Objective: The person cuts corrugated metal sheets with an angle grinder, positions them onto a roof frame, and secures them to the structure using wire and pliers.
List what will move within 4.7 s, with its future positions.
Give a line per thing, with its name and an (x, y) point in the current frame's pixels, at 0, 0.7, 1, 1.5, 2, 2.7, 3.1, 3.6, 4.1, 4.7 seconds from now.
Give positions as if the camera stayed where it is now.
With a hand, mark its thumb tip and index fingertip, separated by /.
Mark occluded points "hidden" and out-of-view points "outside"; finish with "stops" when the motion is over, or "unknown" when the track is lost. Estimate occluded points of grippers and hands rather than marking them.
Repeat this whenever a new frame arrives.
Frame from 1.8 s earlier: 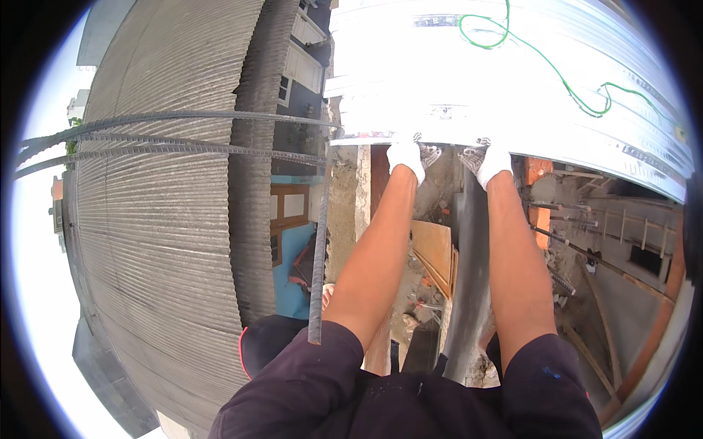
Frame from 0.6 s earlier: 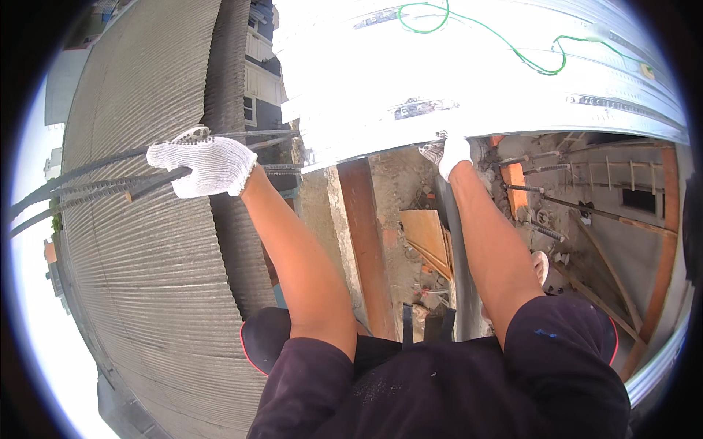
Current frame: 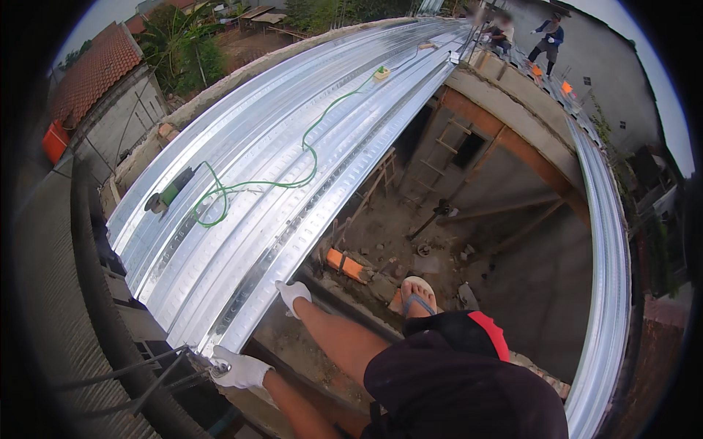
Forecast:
left hand: (213, 347)/(211, 365) (142, 358)/(166, 372) (148, 351)/(167, 365) (151, 355)/(166, 379) (160, 375)/(174, 388) (168, 397)/(172, 399) (166, 393)/(173, 402) (166, 389)/(173, 395) (168, 393)/(177, 402) (169, 394)/(177, 401)
right hand: (281, 282)/(292, 288) (285, 249)/(289, 252) (407, 96)/(401, 95) (389, 196)/(390, 182) (336, 202)/(343, 195) outside/(275, 417) (274, 430)/(254, 400) (259, 424)/(239, 397) (248, 421)/(229, 394) (248, 422)/(231, 397)

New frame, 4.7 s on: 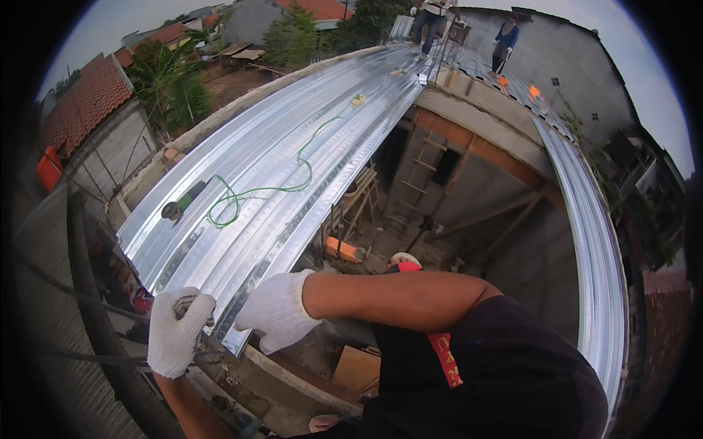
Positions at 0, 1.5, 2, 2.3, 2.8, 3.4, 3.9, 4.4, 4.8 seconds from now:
right hand: (270, 341)/(255, 326) (267, 349)/(245, 332) (266, 351)/(252, 336) (263, 347)/(251, 333) (258, 349)/(244, 335) (263, 352)/(248, 338) (263, 353)/(249, 340) stops

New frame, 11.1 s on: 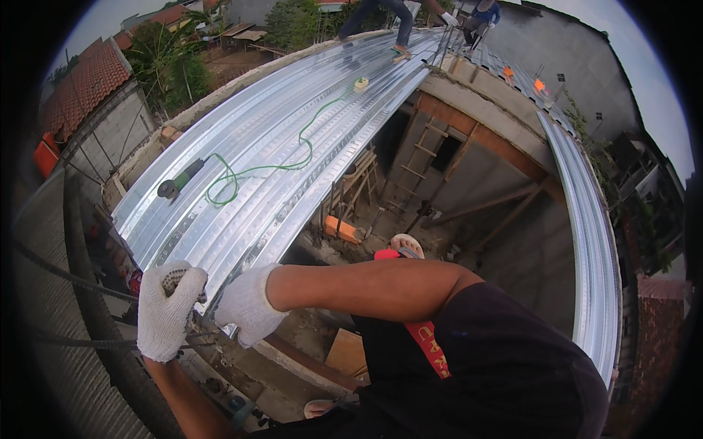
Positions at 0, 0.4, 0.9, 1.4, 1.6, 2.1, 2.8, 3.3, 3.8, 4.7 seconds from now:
long corrugated metal sheet: (315, 151) (315, 151) (315, 151) (308, 156) (307, 155) (264, 201) (283, 194) (320, 149) stops
left hand: (196, 273)/(198, 296) (198, 273)/(199, 297) (199, 274)/(201, 296) (199, 274)/(201, 295) (200, 272)/(202, 291) (190, 279)/(178, 252) (176, 280)/(165, 250) (168, 273)/(169, 270) (173, 273)/(172, 273) (176, 275)/(173, 274)
right hand: (247, 341)/(236, 326) (251, 340)/(237, 325) (252, 336)/(238, 320) (255, 329)/(243, 315) (265, 289)/(263, 280) (304, 246)/(306, 260) (286, 243)/(282, 248) (287, 270)/(288, 277) (306, 256)/(300, 265) (287, 245)/(292, 244)

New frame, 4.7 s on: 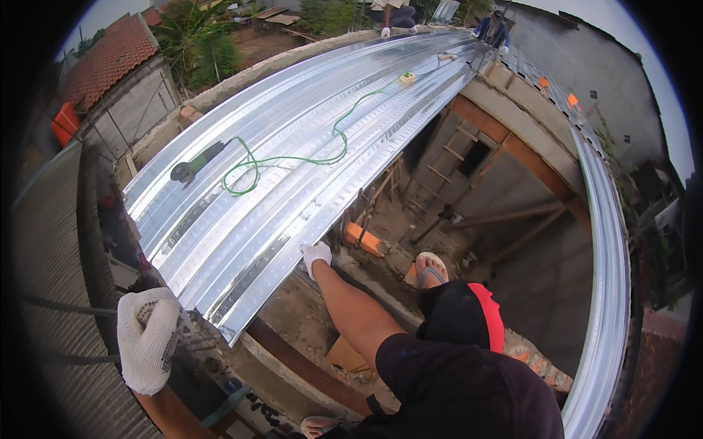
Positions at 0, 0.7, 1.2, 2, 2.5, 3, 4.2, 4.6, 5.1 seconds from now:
left hand: (165, 303)/(162, 298) (163, 303)/(162, 298) (160, 302)/(160, 299) (157, 299)/(157, 296) (157, 300)/(156, 298) (170, 306)/(168, 300) (177, 301)/(189, 331) stops
right hand: (301, 248)/(307, 247) (302, 247)/(307, 248) (300, 248)/(306, 250) (306, 244)/(306, 246) (302, 255)/(309, 265) (292, 303)/(300, 303) (286, 395)/(283, 379) (284, 395)/(281, 378) (281, 398)/(276, 380)

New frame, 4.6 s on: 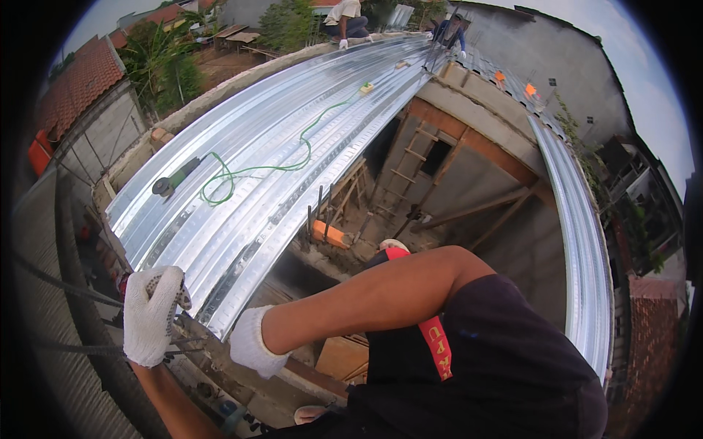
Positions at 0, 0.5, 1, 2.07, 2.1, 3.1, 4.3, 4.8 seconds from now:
left hand: (172, 265)/(183, 296) (172, 268)/(183, 300) (169, 267)/(181, 299) (185, 270)/(188, 275) (184, 270)/(188, 272) (166, 273)/(171, 280) (167, 264)/(180, 299) (169, 267)/(180, 301)
right hand: (270, 369)/(265, 356) (268, 373)/(262, 359) (266, 376)/(261, 364) (312, 413)/(297, 411) (311, 413)/(296, 410) (316, 411)/(307, 409) (295, 411)/(288, 405) (302, 409)/(295, 405)

